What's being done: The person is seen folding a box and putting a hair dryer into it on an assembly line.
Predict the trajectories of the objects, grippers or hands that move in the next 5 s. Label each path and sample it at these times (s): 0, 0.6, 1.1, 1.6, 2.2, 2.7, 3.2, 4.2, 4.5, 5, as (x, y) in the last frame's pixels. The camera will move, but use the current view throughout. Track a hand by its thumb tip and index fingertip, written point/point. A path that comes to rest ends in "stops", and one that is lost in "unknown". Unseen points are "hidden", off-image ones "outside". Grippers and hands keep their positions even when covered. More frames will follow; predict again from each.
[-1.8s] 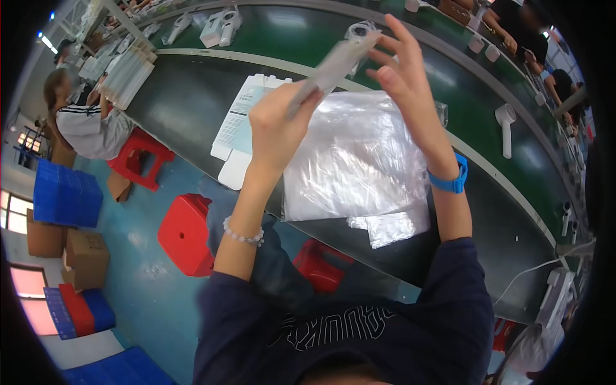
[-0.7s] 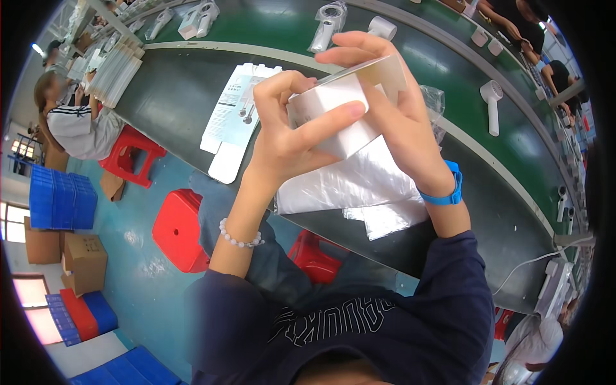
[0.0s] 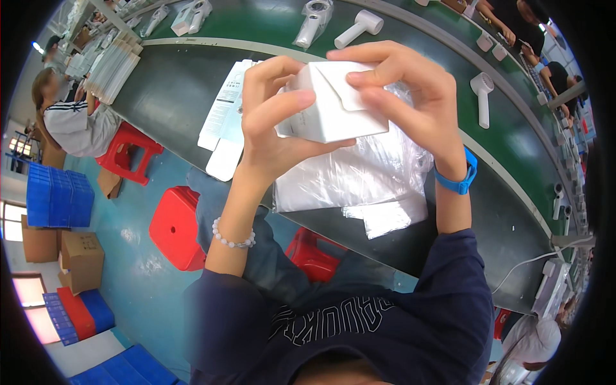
white and teal product box: (332, 101) (332, 106) (337, 97) (277, 59) (209, 29) stops
white hair-dryer-like device: (360, 27) (360, 27) (360, 27) (360, 27) (360, 27) hidden hidden (439, 253) (435, 243) (427, 245)
small clear plastic bag: hidden hidden hidden hidden hidden (396, 212) (399, 213) (394, 221) (396, 220) (402, 231)
left hand: (351, 142)/(313, 94) (346, 137)/(299, 92) (342, 133)/(296, 86) (408, 232)/(419, 218) (409, 243)/(425, 216) (400, 235)/(407, 225) (375, 218)/(397, 203) (389, 207)/(407, 188) (395, 218)/(415, 189) (411, 251)/(443, 207)
right hand: (365, 97)/(355, 83) (355, 97)/(344, 66) (358, 107)/(340, 56) outside (268, 3)/outside (294, 5)/outside (283, 21)/(302, 4) (478, 253)/(483, 220) (453, 229)/(467, 214) (461, 232)/(457, 207)

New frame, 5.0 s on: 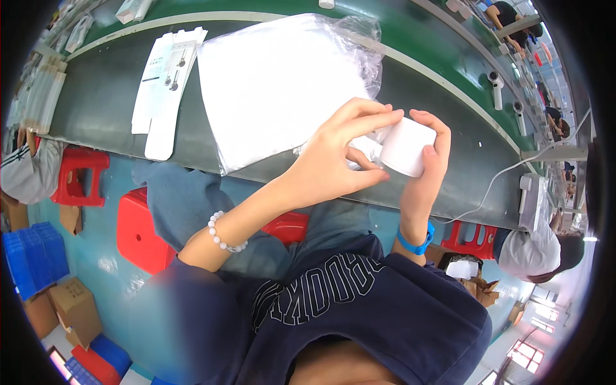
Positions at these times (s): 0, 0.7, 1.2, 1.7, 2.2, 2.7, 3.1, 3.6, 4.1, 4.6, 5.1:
white hair-dryer-like device: (397, 148) (391, 140) (377, 134) outside outside stops
white hair-dryer-like device: (327, 4) (327, 4) (327, 4) (327, 4) outside outside outside (390, 29) (431, 113) (439, 140) (421, 166)
small clear plastic bag: (364, 152) (382, 138) (374, 137) outside outside stops
small clear plastic bag: hidden hidden hidden (361, 142) (348, 145) (364, 143) (355, 143) (359, 148) stops
left hand: (380, 174)/(403, 117) (373, 169)/(405, 118) (389, 161)/(403, 104) (355, 183)/(365, 163) (358, 168)/(363, 150) (357, 156)/(366, 136) (348, 130)/(356, 110) (337, 151)/(338, 145) (339, 146)/(343, 134) (335, 145)/(344, 142) (338, 134)/(333, 133)
right hand: (430, 141)/(418, 118) (380, 140)/(418, 94) (357, 155)/(378, 109) outside outside outside outside (428, 35)/(385, 15) (473, 139)/(430, 101) (494, 163)/(441, 123) (482, 182)/(424, 149)

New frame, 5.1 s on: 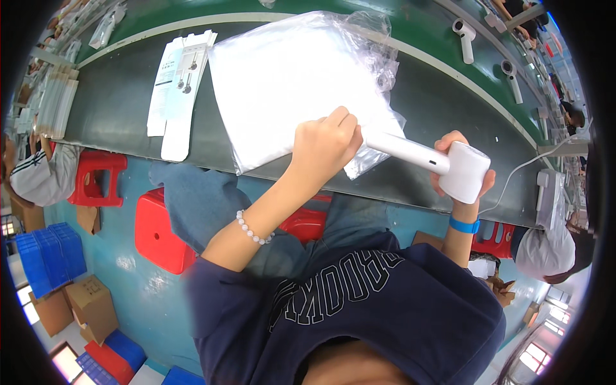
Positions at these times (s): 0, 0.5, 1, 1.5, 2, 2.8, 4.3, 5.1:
white and teal product box: (180, 87) (180, 87) (180, 87) (180, 87) (180, 87) (185, 83) (271, 14) (265, 46)
white hair-dryer-like device: (438, 162) (413, 151) (409, 146) (400, 141) (414, 123) outside outside outside
small clear plastic bag: (373, 146) (376, 148) (387, 140) (391, 140) (409, 124) (352, 4) outside outside
left hand: (354, 130)/(349, 129) (360, 147)/(374, 123) (383, 176)/(409, 131) (388, 178)/(406, 120) (404, 153)/(418, 84) (209, 89)/(162, 69) (287, 53)/(245, 2) (297, 60)/(254, 31)
right hand: (499, 178)/(440, 144) (456, 149)/(417, 130) (405, 151)/(425, 120) (402, 139)/(418, 115) (381, 127)/(416, 112) outside (271, 11)/outside (292, 19)/outside

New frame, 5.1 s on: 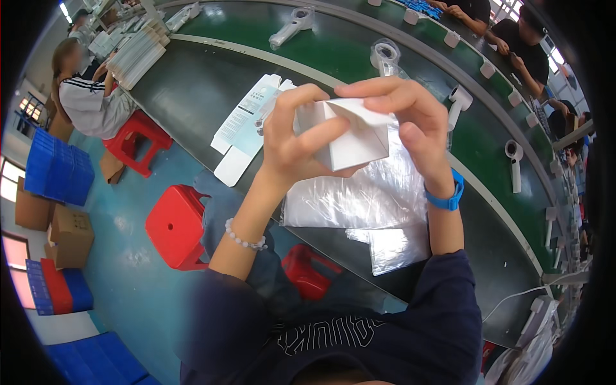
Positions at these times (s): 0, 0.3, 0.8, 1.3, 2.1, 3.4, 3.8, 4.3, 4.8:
white and teal product box: (345, 133) (342, 135) (342, 131) (344, 12) (286, 38) stops
white hair-dryer-like device: (458, 104) (458, 104) (458, 104) (458, 104) (435, 92) (477, 274) (464, 274) (443, 276) (445, 266)
small clear plastic bag: (398, 249) (398, 249) (398, 249) (398, 249) (416, 249) (422, 276) (430, 283) (429, 290) (444, 280)
left hand: (362, 152)/(344, 124) (365, 158)/(322, 126) (369, 158)/(327, 118) (403, 226)/(403, 218) (401, 277)/(414, 265) (408, 259)/(427, 241) (418, 275)/(448, 246) (422, 294)/(456, 257) (424, 287)/(459, 270)
right hand: (374, 128)/(367, 105) (363, 123)/(356, 103) (365, 123)/(359, 91) (348, 33)/outside (427, 77)/(441, 75) (517, 296)/(506, 250) (492, 286)/(488, 258) (443, 287)/(464, 261) (429, 271)/(474, 244)

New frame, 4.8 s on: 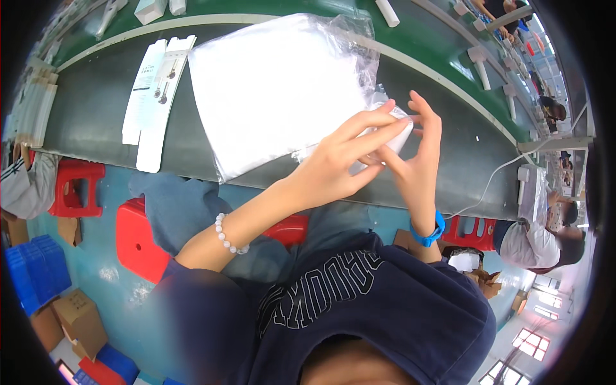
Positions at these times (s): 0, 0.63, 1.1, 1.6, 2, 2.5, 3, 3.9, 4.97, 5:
white hair-dryer-like device: (393, 133) (407, 8) outside stops
white hair-dryer-like device: (387, 12) (387, 12) (387, 12) (358, 2) outside outside (446, 150) (401, 149) (378, 5) (373, 4)
small clear plastic bag: (385, 130) (405, 14) outside stops
small clear plastic bag: hidden (372, 150) (369, 146) (365, 142) (366, 150) (364, 155) (367, 153) (375, 150) (374, 13) (369, 12)
left hand: (378, 161)/(407, 123) (363, 174)/(373, 142) (357, 194)/(374, 178) (349, 182)/(361, 171) (344, 164)/(353, 157) (344, 146)/(349, 142) (344, 136)/(353, 120) (375, 174)/(387, 110) (350, 143)/(362, 117) (352, 139)/(361, 112)
right hand: (376, 144)/(413, 96) outside outside outside outside (431, 12)/(419, 4) (477, 165)/(454, 107) (394, 153)/(401, 117) outside outside

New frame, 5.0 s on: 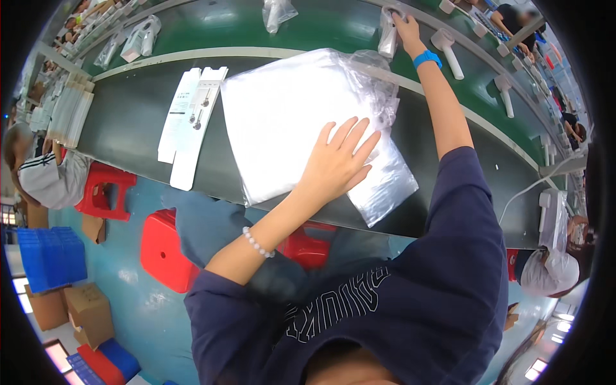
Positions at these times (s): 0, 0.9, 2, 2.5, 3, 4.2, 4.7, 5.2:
white hair-dryer-like device: (390, 30) (328, 36) stops
white hair-dryer-like device: (447, 50) (447, 50) (411, 26) (393, 34) (425, 66) (436, 161) (437, 134) (420, 155)
small clear plastic bag: (388, 38) (328, 38) stops
small clear plastic bag: (385, 185) (365, 182) (370, 162) (370, 162) (370, 162) (378, 173) (361, 201) (355, 206)
large clear plastic wrapper: (301, 118) (279, 103) (309, 121) (294, 126) (300, 121) (306, 130) stops
left hand: (369, 167)/(377, 141) (266, 91)/(284, 86) (366, 184)/(370, 178) (339, 173)/(342, 165) (332, 159)/(337, 155) (357, 225)/(360, 193) (346, 237)/(370, 221) (325, 221)/(329, 216)
right hand: (391, 11)/(398, 12) (343, 162)/(332, 129) (399, 17)/(421, 9) (382, 12)/(395, 6) (437, 50)/(436, 40) (433, 186)/(404, 121) (436, 137)/(422, 106) (428, 171)/(433, 141)

